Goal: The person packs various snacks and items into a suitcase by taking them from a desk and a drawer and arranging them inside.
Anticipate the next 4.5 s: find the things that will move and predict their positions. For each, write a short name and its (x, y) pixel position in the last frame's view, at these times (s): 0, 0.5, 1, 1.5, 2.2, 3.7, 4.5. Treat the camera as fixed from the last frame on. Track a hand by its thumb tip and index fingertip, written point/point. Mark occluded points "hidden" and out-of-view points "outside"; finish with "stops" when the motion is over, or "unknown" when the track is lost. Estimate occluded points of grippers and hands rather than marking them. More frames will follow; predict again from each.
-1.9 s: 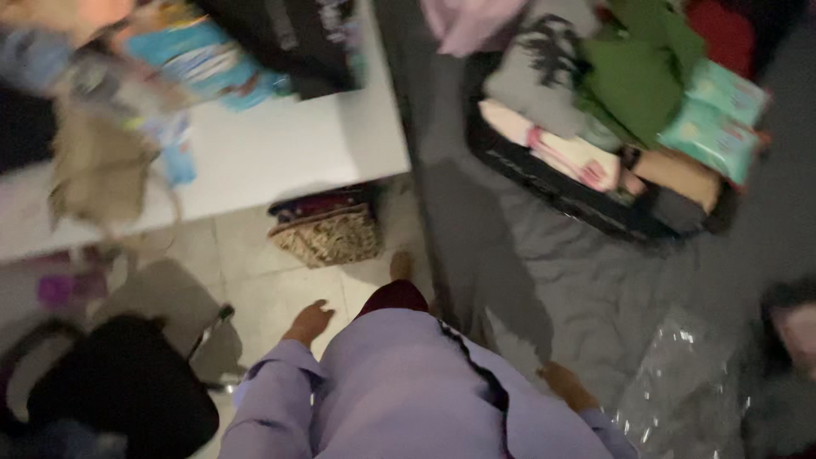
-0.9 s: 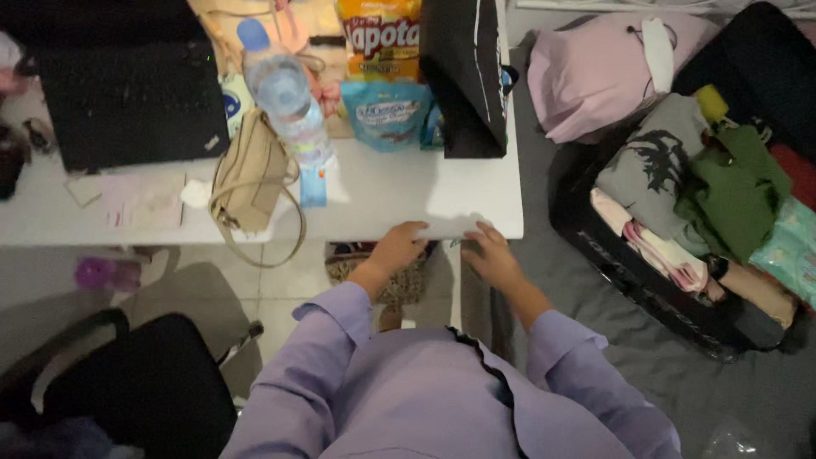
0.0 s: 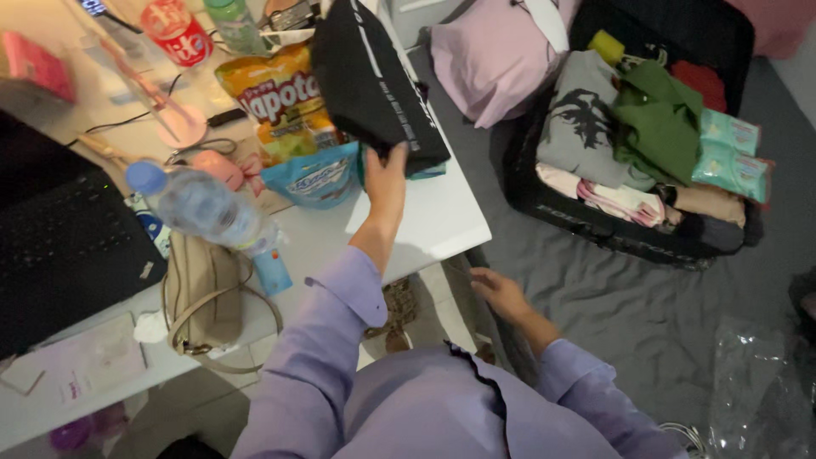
black FamilyMart bag: (375, 87) (487, 183) (571, 320) (576, 344) stops
green Taro snack bag: (427, 168) (427, 168) (427, 168) (435, 153) (745, 162) (806, 158) (775, 183)
left hand: (407, 144)/(379, 131) (460, 247)/(464, 242) (383, 204)/(377, 191) (339, 188)/(345, 183) (499, 180)/(497, 164) (683, 223)/(718, 207) (674, 200)/(697, 169)
right hand: (475, 284)/(473, 271) (541, 225)/(519, 225) (583, 338)/(578, 332) (615, 396)/(627, 385) (813, 344)/outside (688, 204)/(735, 214) (666, 194)/(709, 206)

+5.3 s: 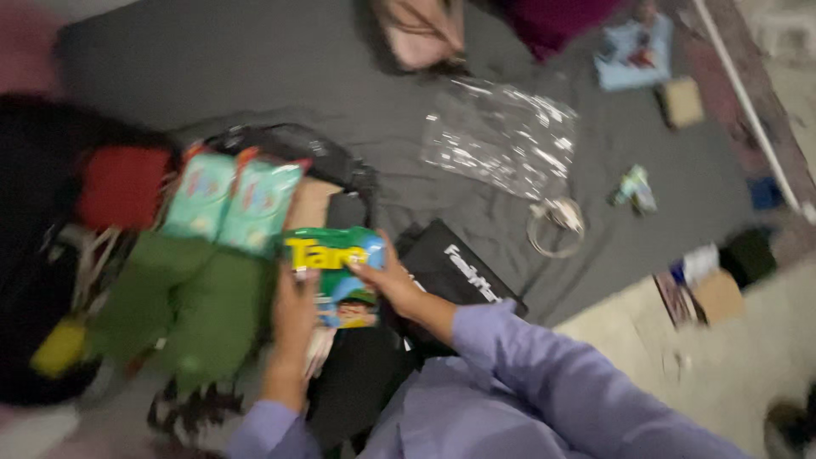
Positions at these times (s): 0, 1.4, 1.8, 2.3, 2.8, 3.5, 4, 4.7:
green Taro snack bag: (331, 274) (475, 204) stops
left hand: (315, 273)/(286, 258) (416, 439)/(379, 440) (403, 436)/(367, 443) (432, 358)/(407, 345) (464, 284)/(445, 265) (414, 309)/(393, 294) (448, 453)/(438, 450) outside
right hand: (356, 264)/(375, 232) (504, 281)/(497, 270) (498, 284)/(488, 270) (549, 303)/(545, 288) (561, 333)/(558, 320) (544, 328)/(543, 312) (516, 290)/(509, 286) (459, 447)/(450, 438)

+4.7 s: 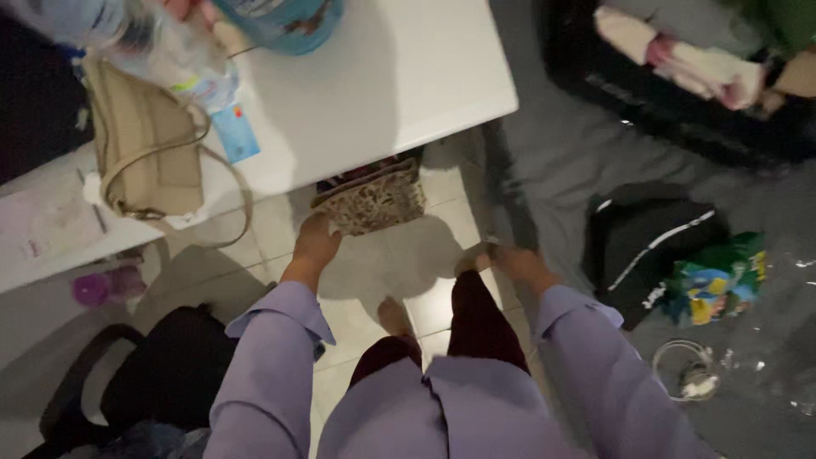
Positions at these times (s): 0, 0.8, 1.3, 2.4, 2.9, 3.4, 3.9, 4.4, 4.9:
white desk drawer: hidden hidden (368, 136) (393, 185) (392, 196) stops
red and cream snack packet: hidden hidden hidden (409, 130) (421, 147) (518, 150) (642, 154) stops
orange instant noodle cup: hidden hidden hidden (394, 187) (394, 187) (394, 187) (405, 178) (494, 162) (577, 160)
brown Kopiko candy bag: hidden hidden hidden (366, 203) (366, 203) (366, 203) (366, 203) (383, 197) (365, 202)
left hand: (339, 232)/(328, 214) (336, 167)/(320, 147) (328, 143)/(316, 132) (375, 219)/(363, 212) (372, 229)/(359, 221) (371, 213)/(366, 207) (370, 200)/(355, 175) (371, 212)/(366, 193) (361, 211)/(363, 208)
right hand: (495, 259)/(494, 252) (396, 144)/(395, 122) (392, 124)/(386, 106) (421, 156)/(430, 147) (435, 142)/(432, 132) unknown

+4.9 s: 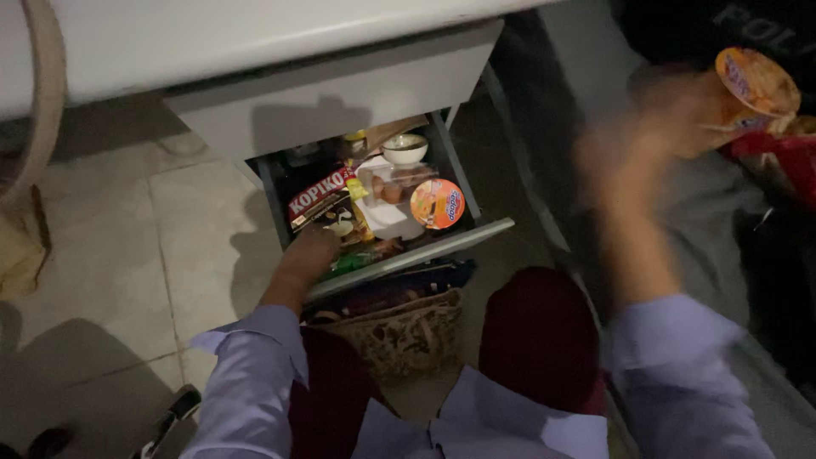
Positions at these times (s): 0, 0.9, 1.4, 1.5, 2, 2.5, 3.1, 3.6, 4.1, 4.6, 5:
white desk drawer: (376, 214) (376, 214) (376, 214) (376, 214) (376, 214) (376, 214) (376, 214) (376, 214) (376, 214) (376, 214) (422, 223)
orange instant noodle cup: (437, 204) (646, 158) (779, 218) stops
brown Kopiko candy bag: (329, 212) (340, 203) (434, 254) (485, 276) hidden hidden hidden hidden hidden hidden hidden
slim green snack pack: (357, 261) (357, 261) (357, 261) (363, 258) (380, 248) (411, 181) (583, 248) (532, 258) (477, 257) (473, 272) (461, 276)
yellow Super Bubur packet: hidden hidden hidden (353, 252) (353, 252) (353, 252) (353, 252) (351, 195) (364, 213) (376, 210) (386, 216)
orange-yellow snack packet: hidden hidden hidden (387, 322) (387, 322) (387, 322) (387, 322) (374, 258) (400, 281) (390, 268) (421, 321)
left hand: (327, 254)/(330, 250) (294, 234)/(293, 230) (377, 237)/(391, 216) (421, 254)/(441, 238) (351, 253)/(347, 242) (386, 202)/(376, 189) (345, 178)/(313, 188) (333, 190)/(320, 190) (338, 189)/(331, 190) (358, 218)/(353, 211) (352, 213)/(351, 203)
right hand: (597, 142)/(640, 111) (632, 194)/(675, 142) (544, 273)/(591, 199) (492, 285)/(511, 209) (671, 225)/(689, 197) (644, 234)/(699, 187) (559, 247)/(566, 231) (514, 266)/(515, 253) (467, 283)/(474, 246) (466, 293)/(474, 265) (462, 293)/(464, 267)

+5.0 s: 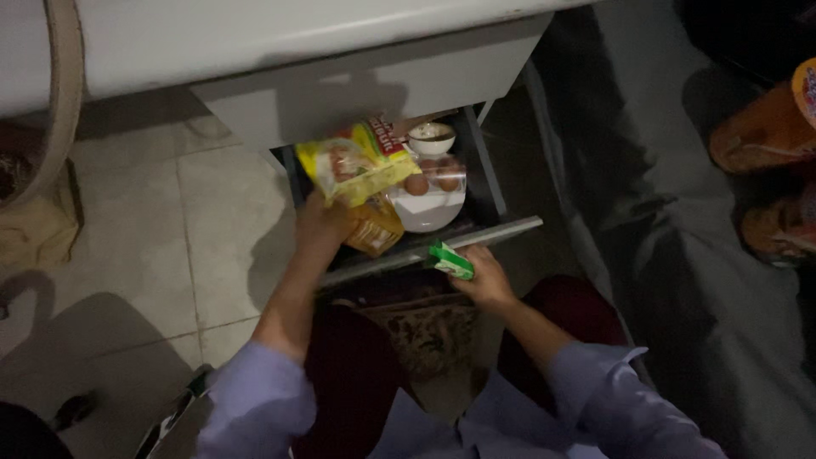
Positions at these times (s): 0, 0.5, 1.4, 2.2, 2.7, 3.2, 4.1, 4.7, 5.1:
white desk drawer: (408, 198) (397, 118) hidden hidden hidden hidden hidden hidden hidden
slim green snack pack: (451, 261) (433, 177) (540, 199) outside outside outside outside outside outside
yellow Super Bubur packet: (357, 161) (225, 135) outside outside outside outside stops
orange-yellow snack packet: (372, 227) (272, 217) hidden hidden outside outside stops
left hand: (342, 194)/(341, 185) (211, 247)/(215, 227) (417, 152)/(411, 144) outside outside outside outside outside outside
right hand: (453, 279)/(455, 253) (440, 197)/(441, 173) (549, 224)/(557, 197) outside outside outside outside outside outside

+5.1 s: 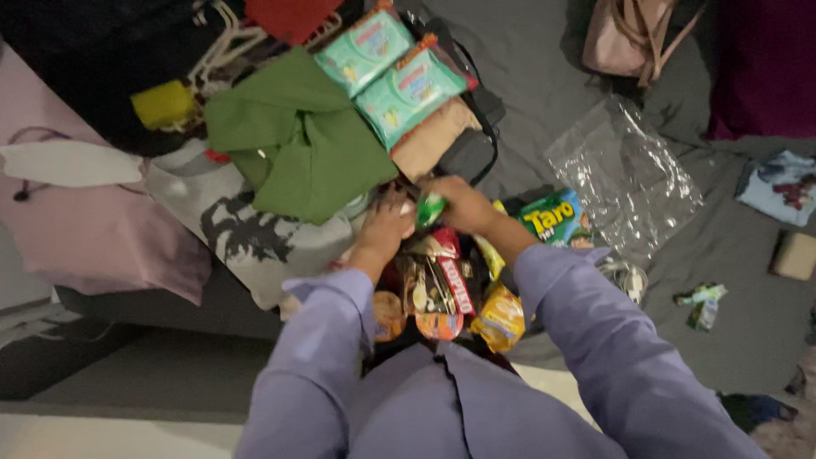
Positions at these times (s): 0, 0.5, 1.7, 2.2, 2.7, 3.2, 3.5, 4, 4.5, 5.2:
slim green snack pack: (430, 210) (405, 231) (394, 172) (396, 168) (394, 167) (409, 167) (413, 164) (439, 179) stops
orange-yellow snack packet: (500, 319) (500, 319) (500, 319) (500, 319) (500, 319) (500, 319) (500, 319) hidden hidden (524, 305)
folded green shirt: (297, 136) (297, 136) (297, 136) (297, 136) (297, 136) (297, 136) (297, 136) (313, 128) (319, 145) (323, 152)
left hand: (405, 226)/(419, 212) (389, 230)/(401, 209) (369, 175)/(372, 157) (371, 207)/(383, 196) (371, 208)/(382, 193) (415, 218)/(418, 188) (418, 200)/(417, 169) (312, 114)/(270, 85) (376, 138)/(333, 87) (366, 151)/(332, 114)
right hand: (438, 211)/(422, 192) (422, 238)/(411, 204) (391, 196)/(408, 178) (393, 189)/(408, 159) (389, 180)/(402, 160) (428, 203)/(434, 191) (424, 201)/(429, 182) (356, 158)/(355, 156) (383, 185)/(421, 154) (485, 309)/(494, 284)

